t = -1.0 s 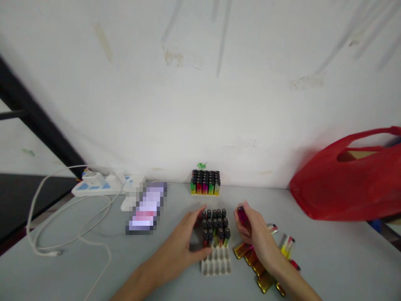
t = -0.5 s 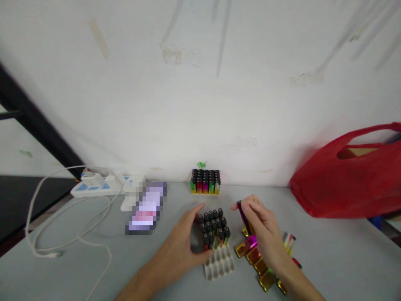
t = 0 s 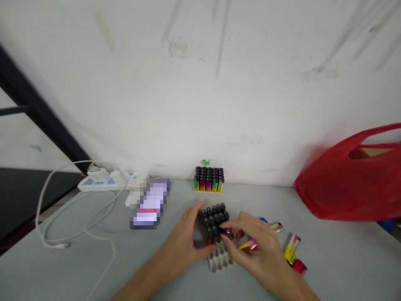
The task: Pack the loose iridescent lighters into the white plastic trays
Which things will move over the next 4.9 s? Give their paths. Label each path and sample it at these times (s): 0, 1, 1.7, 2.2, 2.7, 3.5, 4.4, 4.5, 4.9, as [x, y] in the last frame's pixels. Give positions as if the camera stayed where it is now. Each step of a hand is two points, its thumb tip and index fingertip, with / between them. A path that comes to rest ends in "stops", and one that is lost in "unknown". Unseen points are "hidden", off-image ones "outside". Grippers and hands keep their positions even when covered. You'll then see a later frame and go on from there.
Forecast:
blue and gold lighter: [261, 222] [261, 222] [256, 226] [254, 228] [243, 228] [234, 219] [247, 212] stops
left hand: [213, 244]/[208, 203] [214, 246]/[209, 204] [213, 247]/[209, 203] [218, 277]/[208, 203] [219, 279]/[203, 200] [218, 270]/[199, 194] [213, 261]/[206, 200] [214, 261]/[206, 199] [212, 262]/[204, 197]
right hand: [227, 234]/[221, 231] [220, 234]/[219, 233] [232, 220]/[227, 219] [253, 217]/[265, 218] [243, 227]/[252, 223] [235, 230]/[232, 209] [244, 211]/[252, 222] [245, 210]/[252, 221] [241, 210]/[244, 220]

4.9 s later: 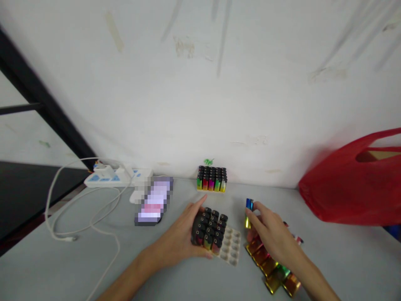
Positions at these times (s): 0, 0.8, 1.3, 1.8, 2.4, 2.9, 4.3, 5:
blue and gold lighter: [249, 213] [248, 219] [250, 220] [251, 219] [249, 220] hidden [232, 220] [232, 220]
silver and gold lighter: [280, 227] [280, 227] [280, 227] [280, 227] [280, 227] [280, 227] hidden [268, 215]
left hand: [214, 260]/[207, 196] [217, 258]/[209, 196] [216, 257]/[209, 196] [214, 256]/[208, 196] [213, 255]/[208, 197] [212, 256]/[208, 197] [213, 252]/[208, 196] [214, 251]/[206, 195]
right hand: [244, 210]/[247, 220] [247, 202]/[247, 228] [245, 205]/[252, 231] [245, 204]/[250, 229] [243, 208]/[249, 231] unknown

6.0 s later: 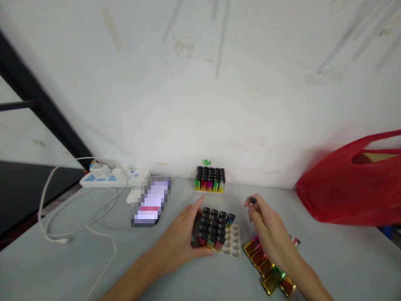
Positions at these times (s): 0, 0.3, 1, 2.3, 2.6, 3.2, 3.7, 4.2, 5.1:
silver and gold lighter: [254, 205] [253, 208] [250, 217] [253, 215] [253, 215] [249, 220] [250, 211] [234, 223] [229, 225]
right hand: [250, 207]/[247, 211] [245, 205]/[240, 221] [246, 205]/[254, 233] [247, 207]/[255, 229] [247, 208]/[256, 228] [242, 211]/[252, 232] [245, 203]/[241, 219] [230, 225]/[225, 220] [253, 243]/[252, 231]

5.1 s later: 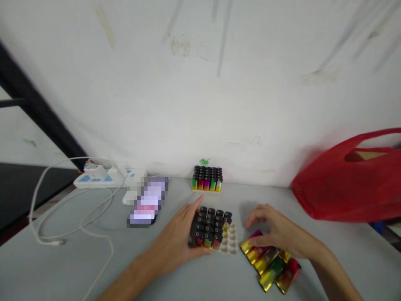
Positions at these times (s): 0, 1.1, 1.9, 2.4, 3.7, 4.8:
magenta and gold lighter: [251, 242] [254, 212] [249, 214] [247, 217] [245, 214] [232, 234]
right hand: [251, 241]/[249, 230] [251, 196]/[245, 205] [242, 201]/[251, 225] [240, 208]/[251, 229] [242, 199]/[239, 220] [226, 236]/[224, 232]

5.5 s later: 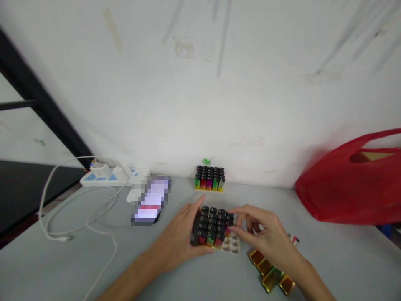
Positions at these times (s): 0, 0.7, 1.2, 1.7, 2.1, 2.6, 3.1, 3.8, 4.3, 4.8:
white plastic lighter tray: [218, 234] [218, 233] [218, 234] [218, 234] [217, 226] stops
pink and gold lighter: [258, 257] [259, 248] [250, 222] [255, 210] [256, 213] [250, 212] [251, 217] [250, 217] [251, 217] [245, 220]
left hand: [212, 251]/[207, 196] [212, 251]/[207, 196] [212, 251]/[207, 196] [211, 251]/[206, 196] [206, 237]/[200, 192] [208, 239]/[202, 194] stops
right hand: [229, 227]/[226, 216] [262, 255]/[257, 241] [246, 224]/[250, 227] [249, 201]/[249, 213] [248, 196]/[246, 212] [245, 198]/[246, 222] [244, 206]/[254, 227] [243, 206]/[253, 228] [242, 203]/[253, 227] unknown

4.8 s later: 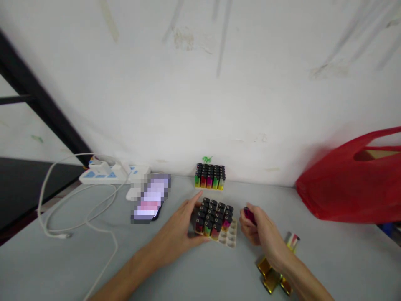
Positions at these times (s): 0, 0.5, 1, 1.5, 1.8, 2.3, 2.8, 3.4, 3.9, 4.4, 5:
pink and gold lighter: [245, 219] [238, 223] [229, 230] [225, 229] stops
silver and gold lighter: [264, 265] [264, 265] [264, 265] [264, 265] [267, 259] [249, 234] [250, 203] [253, 209] [248, 214] [248, 214] [240, 222]

